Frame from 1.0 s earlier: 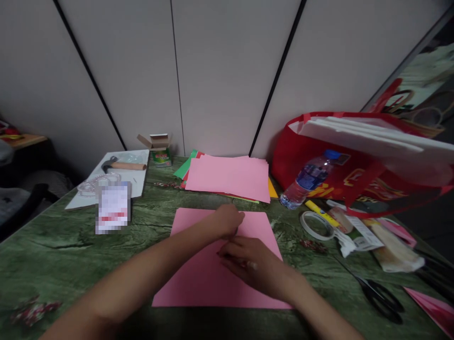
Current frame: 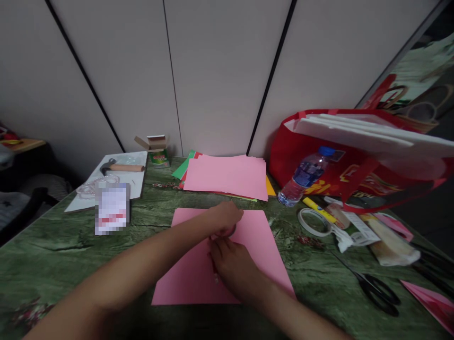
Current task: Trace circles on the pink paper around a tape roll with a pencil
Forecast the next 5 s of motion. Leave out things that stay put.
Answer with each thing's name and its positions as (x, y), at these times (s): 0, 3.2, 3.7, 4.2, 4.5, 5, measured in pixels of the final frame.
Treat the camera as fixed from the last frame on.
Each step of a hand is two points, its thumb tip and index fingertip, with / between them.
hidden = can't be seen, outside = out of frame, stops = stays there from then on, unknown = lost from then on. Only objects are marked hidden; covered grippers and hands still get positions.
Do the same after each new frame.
thin tape roll: (225, 224) (222, 223) (222, 224) (222, 223) (222, 222) (242, 222)
red pencil: (213, 260) hidden hidden (317, 271) (292, 269) (289, 266)
left hand: (218, 231)/(231, 224) (232, 247)/(235, 225) (233, 245)/(236, 225) (225, 246)/(232, 231) (217, 244)/(224, 233) (235, 247)/(243, 240)

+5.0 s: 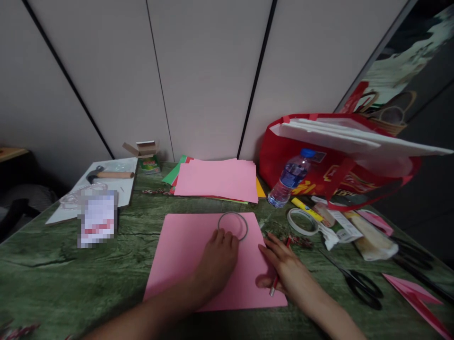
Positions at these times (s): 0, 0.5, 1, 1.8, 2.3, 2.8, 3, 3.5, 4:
thin tape roll: (233, 227) (244, 229) stops
red pencil: (279, 268) (283, 259) (284, 184) (261, 193) (247, 196) (233, 206) (231, 206) (230, 206) (240, 197)
left hand: (226, 252)/(233, 244) (241, 253)/(245, 247) (242, 254)/(246, 247) (245, 255)/(246, 246) (249, 256)/(247, 248) stops
right hand: (259, 279)/(256, 249) (269, 255)/(259, 241) (282, 175)/(260, 178) (252, 194)/(254, 195) (242, 199)/(241, 197) (231, 208)/(226, 204) (230, 209)/(223, 204) (229, 208)/(221, 202) (238, 199)/(233, 193)

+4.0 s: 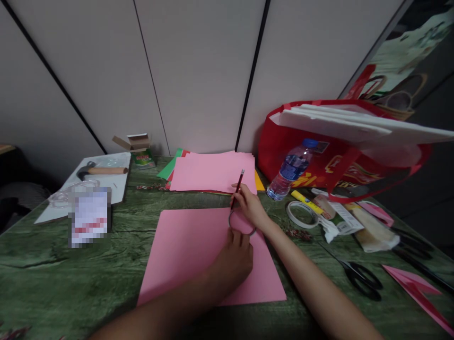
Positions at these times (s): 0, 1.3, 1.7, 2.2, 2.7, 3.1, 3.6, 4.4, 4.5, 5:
red pencil: (237, 191) (259, 193) (269, 204) (274, 226) (279, 238) (272, 245) (249, 265) (258, 245) (260, 238) (257, 236)
left hand: (247, 253)/(244, 244) (245, 252)/(243, 244) (245, 252)/(243, 245) (237, 243)/(239, 245) (233, 234)/(239, 240) (231, 236)/(235, 244) (236, 237)/(234, 243) (235, 236)/(237, 241) (231, 236)/(239, 241) (225, 280)/(226, 270)
right hand: (235, 193)/(230, 187) (255, 196)/(252, 192) (264, 209)/(262, 208) (269, 231)/(265, 229) (269, 241)/(267, 236) (265, 247)/(260, 244) (248, 261)/(237, 256) (260, 249)/(250, 245) (260, 242)/(249, 236) (257, 238)/(245, 236)

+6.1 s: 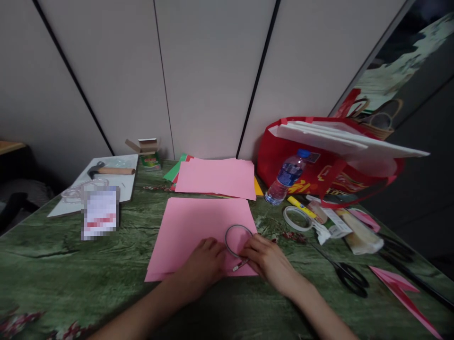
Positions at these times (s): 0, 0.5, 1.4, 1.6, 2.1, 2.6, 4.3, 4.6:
red pencil: (248, 259) (281, 216) (281, 217) (284, 219) (277, 217) (285, 214) hidden (324, 227)
left hand: (225, 271)/(226, 263) (233, 248)/(230, 249) (240, 257)/(234, 252) (241, 257)/(236, 252) (244, 258)/(237, 252) (243, 258)/(237, 251) stops
right hand: (243, 259)/(239, 258) (287, 204)/(272, 208) (285, 214)/(277, 216) (284, 213)/(275, 216) (275, 211)/(269, 213) (282, 209)/(278, 207) unknown

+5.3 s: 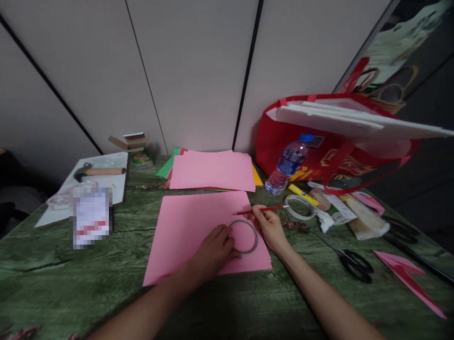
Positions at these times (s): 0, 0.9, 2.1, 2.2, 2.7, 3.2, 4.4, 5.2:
red pencil: (261, 210) (248, 202) (252, 202) stops
right hand: (254, 208)/(254, 217) (241, 202)/(244, 211) (244, 202)/(247, 213) stops

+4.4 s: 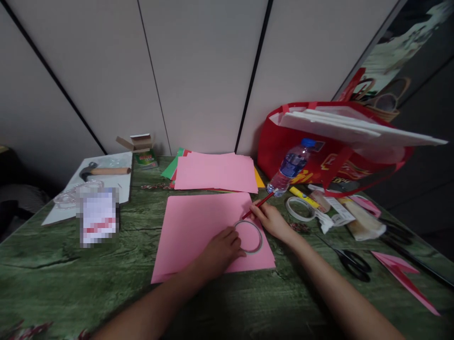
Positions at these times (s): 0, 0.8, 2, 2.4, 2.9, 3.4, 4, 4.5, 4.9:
red pencil: (258, 205) (258, 205) (297, 253) (305, 252) (300, 262) (275, 294) (247, 281) (309, 227) (240, 203)
left hand: (247, 258)/(241, 249) (248, 257)/(241, 248) (246, 256)/(245, 240) (247, 253)/(259, 234) (250, 241)/(254, 240) (250, 237)/(253, 239) (250, 237)/(253, 239) (249, 239)/(251, 242) (250, 242)/(252, 237)
right hand: (250, 206)/(251, 213) (251, 204)/(252, 211) (283, 251)/(278, 253) (291, 248)/(285, 254) (282, 256)/(277, 254) (264, 278)/(251, 273) (244, 263)/(233, 256) (294, 222)/(292, 229) (235, 205)/(234, 201)

